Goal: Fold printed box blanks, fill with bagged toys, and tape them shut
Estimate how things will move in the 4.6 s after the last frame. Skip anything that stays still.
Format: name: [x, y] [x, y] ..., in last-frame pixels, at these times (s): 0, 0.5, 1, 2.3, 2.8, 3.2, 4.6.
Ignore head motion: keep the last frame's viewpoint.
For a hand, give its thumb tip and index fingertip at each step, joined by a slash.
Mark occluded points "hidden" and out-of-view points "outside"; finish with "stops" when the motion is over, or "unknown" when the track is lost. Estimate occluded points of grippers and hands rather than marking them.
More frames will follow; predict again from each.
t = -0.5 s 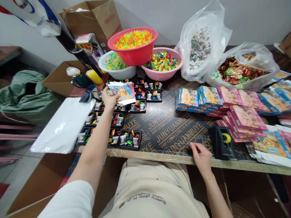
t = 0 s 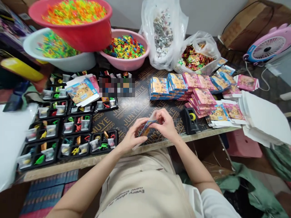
blue printed toy box: [146, 128] [150, 127] [155, 124] [159, 124] [167, 128] [167, 127] [142, 129]
left hand: [147, 138]/[151, 124] [151, 133]/[152, 127] [150, 124]/[154, 121] [159, 123]/[164, 119] [160, 128]/[171, 126] [162, 127]/[171, 125] [154, 135]/[152, 121]
right hand: [146, 124]/[155, 121] [156, 127]/[154, 121] [164, 121]/[159, 120] [192, 127]/[194, 122] [200, 128]/[199, 130] [200, 133]/[200, 136] [124, 113]/[122, 99]

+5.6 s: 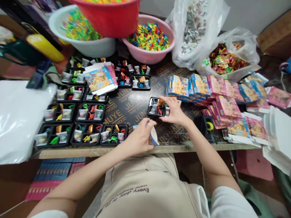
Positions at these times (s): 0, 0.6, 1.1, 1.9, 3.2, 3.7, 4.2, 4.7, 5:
blue printed toy box: [146, 134] [160, 133] [162, 135] [172, 134] [175, 138] [180, 140] [192, 137] [193, 137] [194, 136]
black tray of small toys: [159, 108] [175, 134] [177, 138] hidden hidden hidden hidden hidden hidden
left hand: [152, 143]/[158, 124] [162, 143]/[167, 120] [164, 144]/[170, 125] [174, 143]/[178, 122] [167, 133]/[164, 132] [170, 137]/[171, 137] [176, 134]/[184, 133] [175, 133]/[182, 135] [176, 133]/[184, 134]
right hand: [160, 117]/[158, 97] [175, 144]/[171, 124] [169, 145]/[170, 123] [184, 123]/[176, 120] [176, 131]/[175, 131] [177, 139]/[176, 136] [214, 141]/[212, 140] [215, 145]/[213, 147] [220, 146]/[217, 146]

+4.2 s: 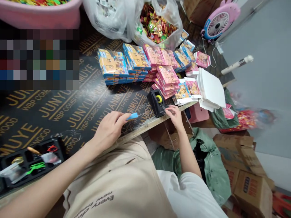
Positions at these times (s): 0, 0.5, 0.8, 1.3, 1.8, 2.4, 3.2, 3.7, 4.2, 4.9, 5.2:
blue printed toy box: [128, 119] [128, 118] [129, 117] [128, 116] [129, 113] [114, 56] stops
blue printed toy box: outside outside outside outside outside outside outside [106, 122] [113, 120] [110, 118] [110, 117]
left hand: [124, 121]/[132, 116] [121, 120]/[131, 119] [122, 120]/[132, 117] [122, 121]/[129, 118] [125, 116]/[131, 113] [73, 67]/[72, 52] outside [105, 140]/[109, 113] [108, 129]/[112, 124] [96, 117]/[99, 118] [104, 117]/[103, 114]
right hand: [166, 110]/[166, 110] [167, 114]/[167, 116] [170, 113]/[169, 113] [137, 124]/[129, 120] [141, 116]/[141, 120] [138, 117]/[138, 119] [133, 117]/[134, 116] [102, 123]/[116, 118] [114, 120]/[115, 114] [125, 110]/[121, 111] [120, 112]/[119, 110]

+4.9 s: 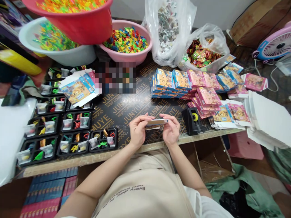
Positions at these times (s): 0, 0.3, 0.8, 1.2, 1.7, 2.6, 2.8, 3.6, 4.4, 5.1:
blue printed toy box: [155, 124] [155, 123] [158, 125] [160, 126] [163, 123] [168, 123] [169, 125] [131, 132] [142, 128] [145, 124]
black tray of small toys: hidden hidden hidden hidden hidden hidden hidden [124, 84] [128, 95] [170, 124]
left hand: [149, 121]/[151, 122] [153, 122]/[153, 120] [153, 130]/[153, 130] [155, 129]/[165, 129] [157, 121]/[167, 118] [160, 127]/[170, 125] [170, 128]/[172, 127] [119, 135]/[132, 138] [149, 139]/[155, 120] [151, 137]/[149, 110]
right hand: [168, 120]/[165, 120] [164, 121]/[163, 119] [202, 130]/[202, 122] [201, 130]/[201, 131] [203, 134]/[202, 136] [175, 129]/[168, 126] [179, 126]/[175, 131] [125, 93]/[124, 78] [134, 104]/[129, 87] [170, 133]/[168, 113]

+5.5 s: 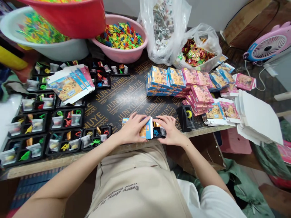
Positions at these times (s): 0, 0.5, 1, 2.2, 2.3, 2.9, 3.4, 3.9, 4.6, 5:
blue printed toy box: [138, 128] [140, 125] [142, 124] [149, 130] [148, 130] [148, 132] [159, 122] stops
black tray of small toys: [159, 128] [158, 121] hidden hidden hidden hidden hidden hidden hidden hidden
left hand: [147, 140]/[151, 118] [150, 132]/[150, 113] [153, 132]/[152, 110] [143, 128]/[144, 128] [144, 129]/[144, 128] [143, 132]/[144, 135] [155, 123]/[162, 119] [154, 126]/[162, 125] [154, 125]/[161, 123] [158, 124]/[160, 124]
right hand: [158, 138]/[151, 120] [159, 120]/[159, 112] [161, 118]/[155, 117] [160, 122]/[156, 124] [157, 124]/[155, 124] [155, 131]/[155, 129] [197, 126]/[196, 125] [198, 129]/[198, 132] [167, 131]/[160, 127] [162, 127]/[159, 130]

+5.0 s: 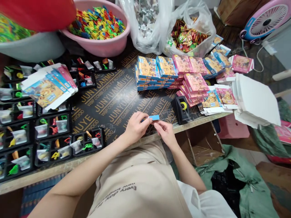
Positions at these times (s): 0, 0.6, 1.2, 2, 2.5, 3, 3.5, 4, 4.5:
blue printed toy box: [151, 119] [148, 65] [150, 64] stops
bunch of blue box blanks: [47, 87] [47, 87] [47, 87] hidden hidden [43, 80] outside outside outside
pink printed box blank: hidden hidden hidden hidden hidden hidden [53, 80] [52, 79] [32, 78]
left hand: [150, 122]/[152, 121] [151, 76]/[159, 73] [59, 92]/[19, 86] unknown
right hand: [155, 124]/[153, 127] [162, 120]/[160, 123] [161, 121]/[161, 122] [161, 120]/[161, 122] [161, 120]/[161, 122] [152, 117]/[152, 120] [70, 86]/[79, 82] [71, 86]/[74, 81] [68, 81]/[70, 75]

